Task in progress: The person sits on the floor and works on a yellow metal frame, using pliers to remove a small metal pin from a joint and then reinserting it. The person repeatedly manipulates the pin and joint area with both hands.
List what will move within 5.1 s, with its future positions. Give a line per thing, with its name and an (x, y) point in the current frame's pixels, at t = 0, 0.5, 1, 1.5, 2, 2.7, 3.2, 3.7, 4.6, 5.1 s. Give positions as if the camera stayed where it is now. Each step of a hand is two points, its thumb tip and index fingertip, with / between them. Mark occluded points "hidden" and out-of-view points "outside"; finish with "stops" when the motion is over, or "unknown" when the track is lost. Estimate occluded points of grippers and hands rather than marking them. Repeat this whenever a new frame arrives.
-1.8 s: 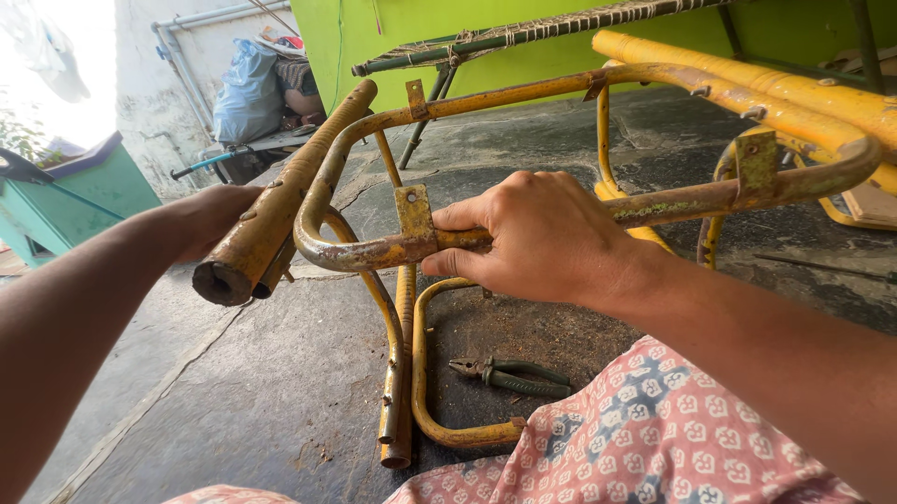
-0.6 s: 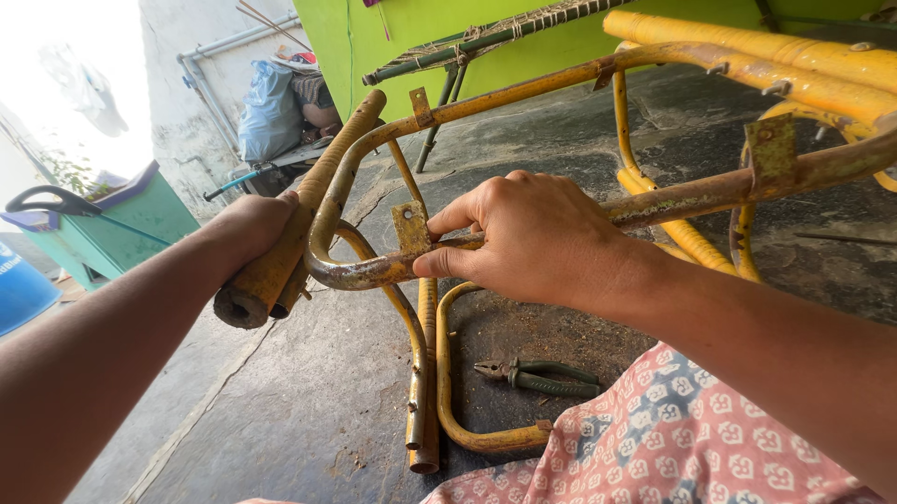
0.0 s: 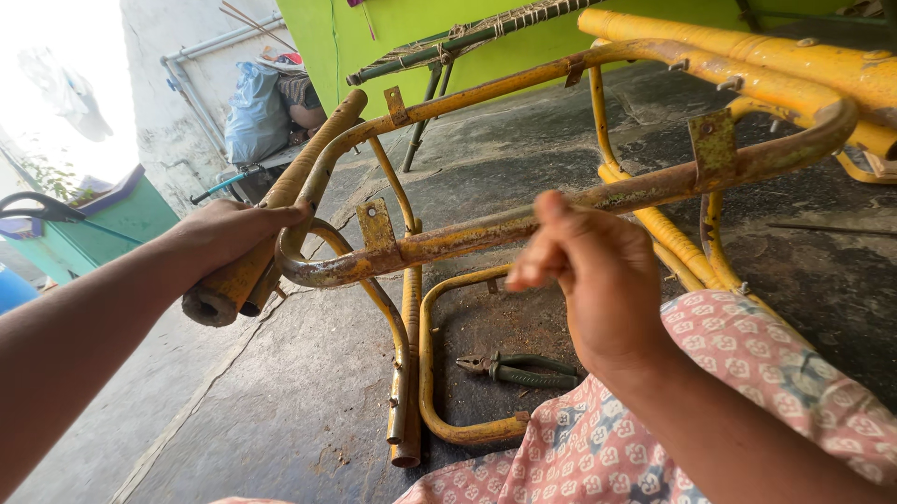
yellow tubular metal frame: (526, 221) (538, 219) (542, 221) (545, 221) (545, 220) (541, 208) (560, 216) (561, 214) (546, 216) (523, 212)
left hand: (304, 218)/(272, 246) (309, 250)/(287, 250) (312, 247)/(290, 239) (245, 203)/(257, 223) (258, 202)/(266, 234) (271, 195)/(293, 227) (273, 194)/(297, 230) (315, 218)/(298, 243) (317, 229)/(288, 246) (238, 187)/(216, 206)
right hand: (559, 208)/(545, 255) (769, 101)/(696, 175) (755, 102)/(695, 176) (770, 104)/(708, 179) (639, 129)/(581, 194) (495, 161)/(507, 209) (495, 174)/(500, 221) (495, 169)/(500, 215) (480, 196)/(460, 216) (457, 353)/(457, 346)

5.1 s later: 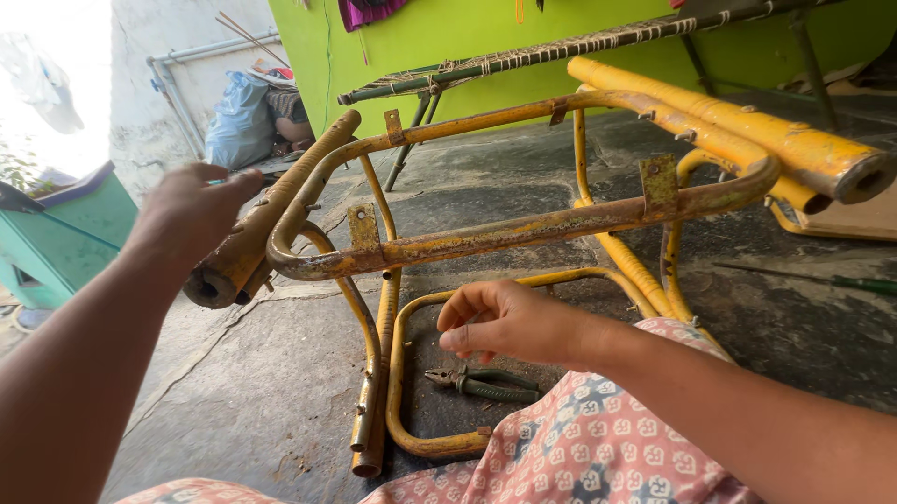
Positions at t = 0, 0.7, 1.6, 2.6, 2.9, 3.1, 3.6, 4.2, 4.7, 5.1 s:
yellow tubular metal frame: (519, 231) (519, 231) (519, 231) (519, 231) (519, 231) (519, 231) (502, 234) stops
left hand: (261, 180)/(236, 196) (613, 390)/(612, 362) (707, 347)/(704, 326) (578, 359)/(567, 349) (558, 354)/(553, 357) (486, 360)/(490, 361) (285, 215)/(241, 230) (300, 234)/(262, 240) (306, 239)/(278, 248) (304, 240)/(281, 248)
right hand: (446, 339)/(446, 336) (616, 291)/(590, 289) (794, 443)/(790, 428) outside (813, 378)/(799, 359) (572, 334)/(569, 330) (319, 163)/(322, 151) (323, 205)/(325, 207) (319, 200)/(319, 197) (321, 199)/(318, 199)

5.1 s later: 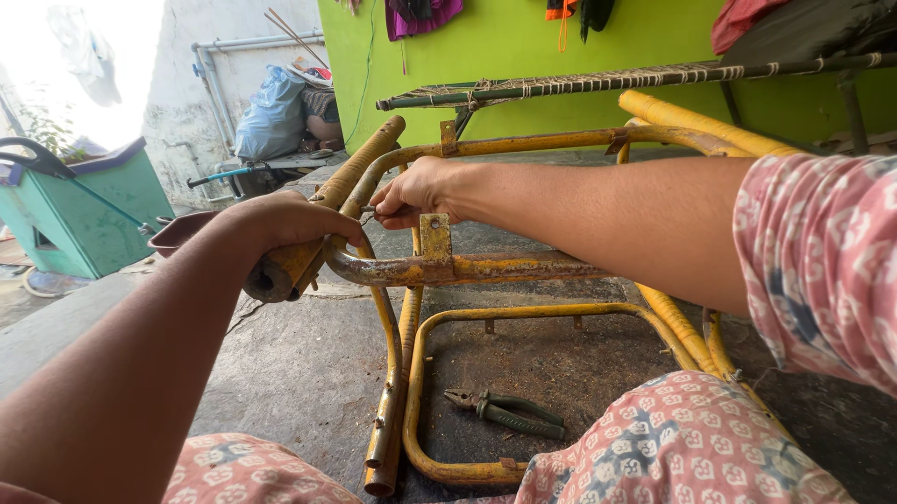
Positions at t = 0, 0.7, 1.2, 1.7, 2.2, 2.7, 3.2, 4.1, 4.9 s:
small metal nut: (373, 209) (366, 209) (368, 206) (368, 207) (364, 208) (364, 212) (366, 210) (368, 207) (377, 392)
right hand: (376, 203)/(371, 203) (373, 203)/(370, 199) (366, 197)/(371, 209) (364, 192)/(368, 220) (367, 202)/(367, 202) (364, 205)/(368, 203) (357, 197)/(375, 214) (367, 202)/(384, 213) (378, 174)/(376, 171)

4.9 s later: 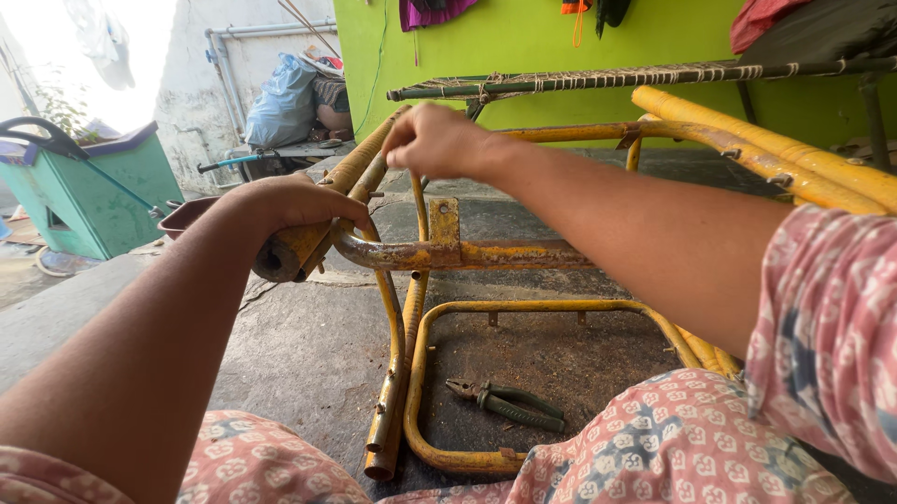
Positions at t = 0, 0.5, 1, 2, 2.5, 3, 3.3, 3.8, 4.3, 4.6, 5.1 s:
small metal nut: (382, 378) outside hidden hidden hidden hidden hidden (374, 195) (378, 195) hidden hidden
right hand: (389, 163)/(387, 159) (368, 449)/(356, 446) outside (456, 487)/(459, 486) (509, 417)/(503, 416) (458, 224)/(450, 220) (400, 185)/(393, 184) (378, 201)/(378, 186) (382, 194)/(378, 184) (380, 191)/(378, 196) (376, 171)/(382, 201)

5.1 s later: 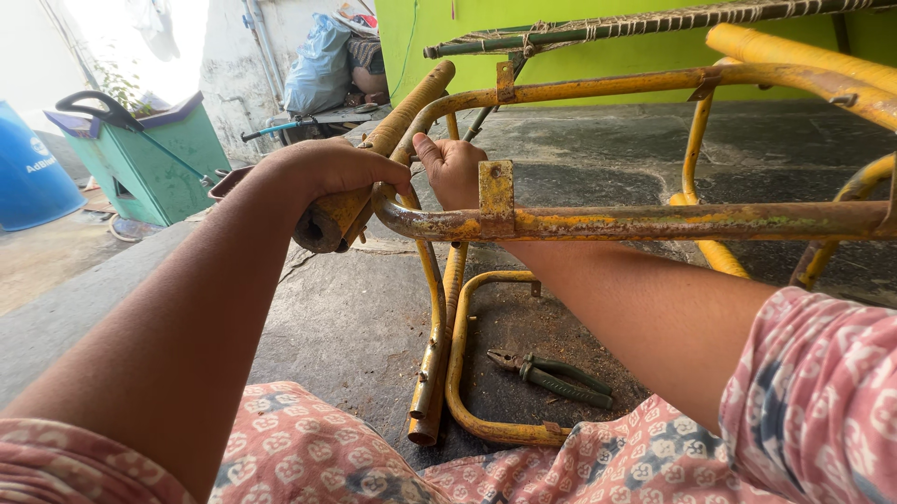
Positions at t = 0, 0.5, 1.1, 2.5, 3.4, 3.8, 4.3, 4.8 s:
right hand: (415, 133)/(421, 166) (415, 142)/(425, 182) (414, 136)/(425, 185) (412, 170)/(416, 164) (412, 163)/(410, 164) (418, 155)/(418, 163) (427, 161)/(431, 152) (412, 164)/(419, 151)

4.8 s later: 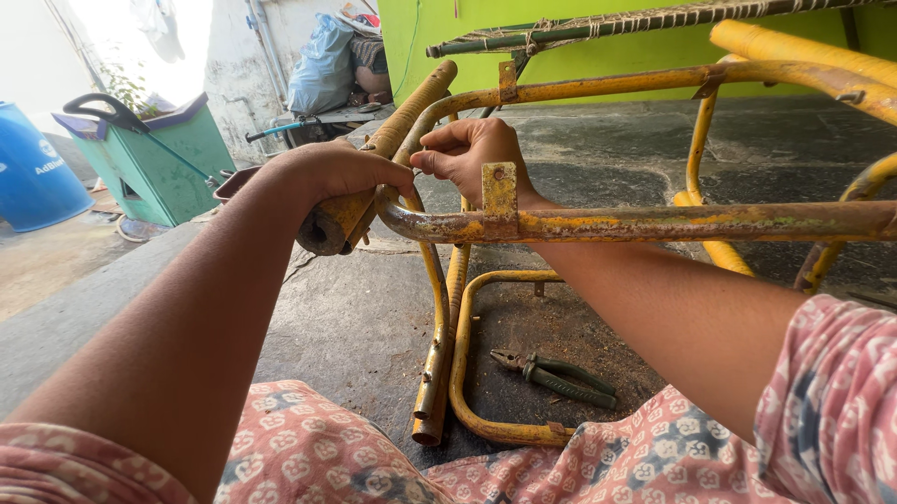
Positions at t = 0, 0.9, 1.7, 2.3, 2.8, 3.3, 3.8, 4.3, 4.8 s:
right hand: (417, 163)/(424, 150) (419, 157)/(423, 153) (421, 151)/(421, 158) (436, 154)/(429, 151) (430, 157)/(421, 149) (426, 155)/(419, 151) (417, 152)/(429, 166) (441, 148)/(435, 168) (425, 158)/(422, 153)

